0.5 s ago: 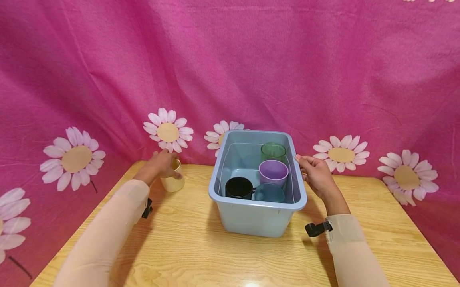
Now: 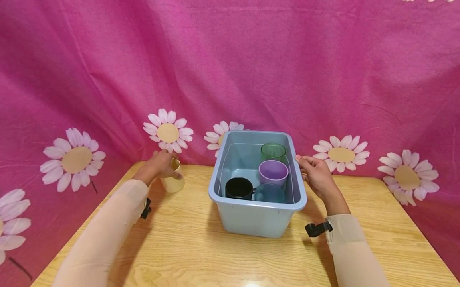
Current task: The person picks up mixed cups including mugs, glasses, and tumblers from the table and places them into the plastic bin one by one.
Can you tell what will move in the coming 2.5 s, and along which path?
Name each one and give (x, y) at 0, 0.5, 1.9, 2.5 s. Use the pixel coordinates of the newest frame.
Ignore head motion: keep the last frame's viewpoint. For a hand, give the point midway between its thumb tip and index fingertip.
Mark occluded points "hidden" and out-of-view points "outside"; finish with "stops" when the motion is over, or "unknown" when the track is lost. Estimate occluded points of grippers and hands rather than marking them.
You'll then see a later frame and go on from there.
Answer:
pale yellow mug: (172, 177) (171, 176) (178, 156) (182, 146)
left hand: (185, 168) (184, 168) (193, 149) (197, 141)

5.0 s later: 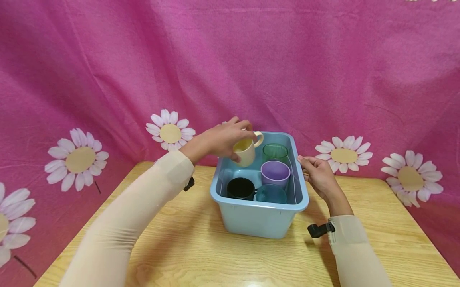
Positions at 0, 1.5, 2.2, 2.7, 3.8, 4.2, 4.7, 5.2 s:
pale yellow mug: (244, 151) (244, 163) (245, 167) (246, 169) (246, 172) stops
left hand: (251, 151) (251, 164) (251, 169) (252, 171) (250, 174) stops

